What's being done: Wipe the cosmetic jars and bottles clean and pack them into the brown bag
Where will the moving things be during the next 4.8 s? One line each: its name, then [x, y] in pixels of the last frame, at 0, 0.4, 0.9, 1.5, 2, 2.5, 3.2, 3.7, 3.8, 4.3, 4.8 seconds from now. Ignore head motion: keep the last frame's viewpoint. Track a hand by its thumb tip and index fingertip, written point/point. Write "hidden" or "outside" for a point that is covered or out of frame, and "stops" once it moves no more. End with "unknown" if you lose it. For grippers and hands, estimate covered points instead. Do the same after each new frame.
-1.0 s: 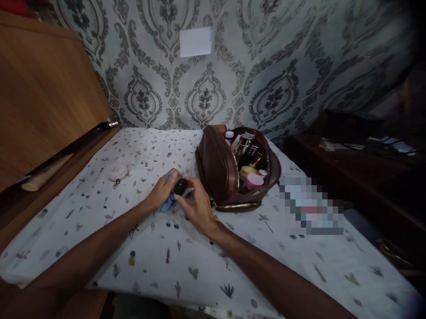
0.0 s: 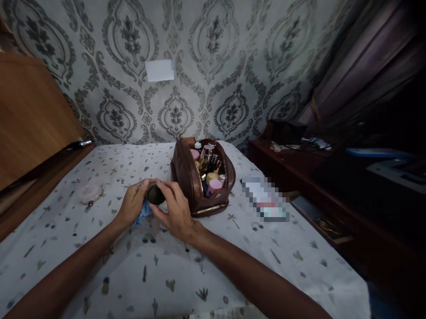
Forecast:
small jar with dark green lid: [156, 195] [159, 193] [158, 198] [159, 204] [159, 204] [157, 200] [152, 201] [153, 196] [152, 194] [153, 194] [147, 198]
blue cloth: [143, 213] [144, 210] [144, 187] [155, 194] [153, 195] [134, 209] [132, 208] [138, 207] [140, 208] [141, 212] [138, 211]
left hand: [150, 178]/[160, 185] [153, 178]/[159, 187] [149, 191]/[153, 182] [159, 195]/[160, 193] [159, 190]/[159, 192] [156, 204]/[157, 195] [149, 201]/[158, 195] [145, 183]/[153, 180] [144, 182]/[153, 178] [148, 185]/[155, 185] [149, 186]/[152, 189]
right hand: [152, 202]/[153, 183] [153, 200]/[159, 179] [150, 206]/[159, 191] [149, 209]/[155, 199] [151, 209]/[155, 200] [149, 210]/[158, 195] [144, 209]/[153, 205] [152, 198]/[156, 195] [155, 194]/[155, 196] [152, 198]/[157, 196] [150, 198]/[152, 199]

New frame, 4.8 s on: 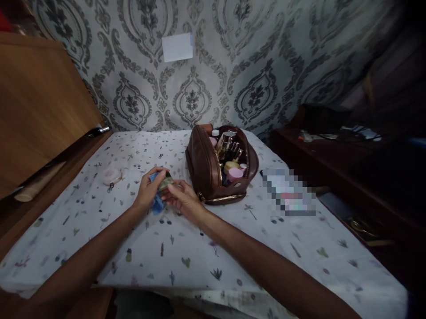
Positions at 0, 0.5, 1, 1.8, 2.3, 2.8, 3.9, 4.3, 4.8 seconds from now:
small jar with dark green lid: [165, 183] [170, 182] [172, 173] [230, 146] [232, 141] hidden [224, 156] stops
blue cloth: [156, 195] [160, 197] [162, 161] [201, 164] [214, 162] [210, 161] [108, 161] [110, 174] [152, 189]
round pink compact with clear lid: [111, 176] [111, 176] [111, 176] [111, 176] [111, 176] [111, 176] [111, 176] [116, 174] [166, 182]
left hand: [167, 171]/[169, 175] [169, 171]/[169, 172] [159, 143]/[167, 156] [221, 121]/[220, 140] [218, 165]/[220, 168] [214, 164]/[220, 162] [100, 142]/[106, 144] [120, 177]/[112, 167] [165, 183]/[166, 169]
right hand: [169, 183]/[170, 185] [170, 186]/[169, 188] [164, 190]/[166, 155] [220, 161]/[222, 132] [229, 147]/[227, 133] [223, 158]/[216, 155] [219, 143]/[223, 153] [159, 192]/[166, 198] [172, 178]/[165, 181]

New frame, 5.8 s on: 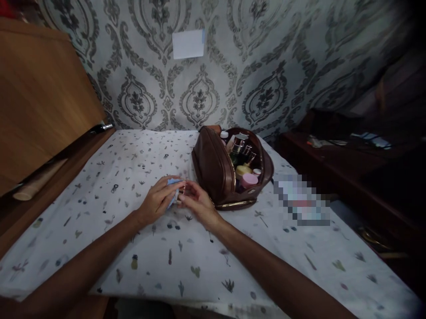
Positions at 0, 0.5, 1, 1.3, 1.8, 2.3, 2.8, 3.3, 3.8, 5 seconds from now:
blue cloth: [172, 191] [169, 194] [165, 197] [166, 198] [164, 197] [166, 194] [170, 193] [168, 192] [169, 193] [181, 197]
round pink compact with clear lid: [181, 193] [178, 198] [179, 192] [181, 196] [182, 195] [181, 196] [183, 196] [180, 193] [179, 196] [186, 202]
left hand: [174, 192]/[187, 183] [173, 181]/[178, 180] [172, 182]/[176, 182] [172, 183]/[177, 183] [172, 186]/[180, 186] [171, 185]/[179, 183] [174, 192]/[184, 189] [170, 187]/[178, 183] [171, 188]/[179, 183] [179, 201]/[193, 196]
right hand: [179, 196]/[181, 183] [176, 211]/[178, 183] [177, 201]/[176, 188] [177, 208]/[178, 188] [182, 202]/[181, 192] [182, 204]/[180, 193] [183, 206]/[183, 183] [184, 205]/[182, 198] [182, 207]/[182, 202] [179, 208]/[182, 201]

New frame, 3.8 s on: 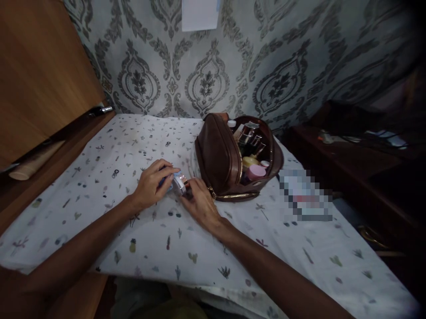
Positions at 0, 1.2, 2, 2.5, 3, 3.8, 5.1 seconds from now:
blue cloth: [170, 181] [183, 185] [169, 183] [162, 185] [164, 187] [165, 183] [174, 190]
left hand: [172, 175]/[181, 171] [181, 189]/[196, 184] [175, 177]/[178, 172] [167, 178]/[173, 176] [167, 180]/[175, 178] [166, 179]/[174, 177] [174, 188]/[185, 186]

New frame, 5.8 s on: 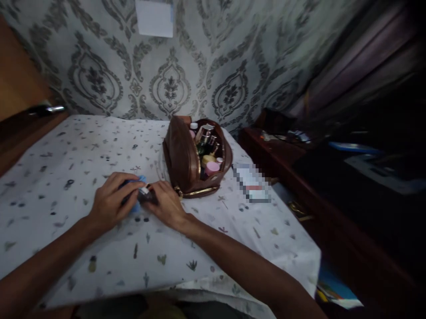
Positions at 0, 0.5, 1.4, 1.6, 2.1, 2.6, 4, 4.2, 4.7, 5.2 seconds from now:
blue cloth: [136, 195] [137, 201] [130, 192] [127, 192] [118, 190] [122, 194] [118, 198] [110, 189] [192, 170] [191, 172]
round pink compact with clear lid: [145, 192] [148, 196] [142, 187] [139, 185] [132, 184] [146, 180] [136, 195] [134, 190] [254, 151] [263, 138]
left hand: [135, 190]/[146, 187] [135, 193]/[146, 188] [128, 183]/[139, 180] [124, 179]/[136, 177] [118, 176]/[129, 177] [118, 187]/[133, 183] [128, 172]/[132, 174] [126, 156]/[131, 165] [188, 156]/[204, 155] [185, 161]/[202, 157]
right hand: [144, 200]/[145, 192] [143, 197]/[145, 194] [148, 200]/[144, 179] [146, 198]/[139, 172] [130, 199]/[133, 172] [137, 185]/[143, 175] [124, 214]/[133, 178] [124, 210]/[130, 179] [285, 136]/[236, 141] [282, 129]/[252, 128]

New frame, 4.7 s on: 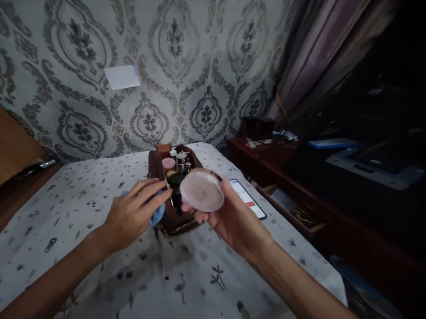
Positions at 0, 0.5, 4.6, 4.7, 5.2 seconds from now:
round pink compact with clear lid: [202, 191] [215, 170] hidden [168, 151] [167, 165]
right hand: [219, 176]/[189, 179] [225, 163]/[207, 160] unknown

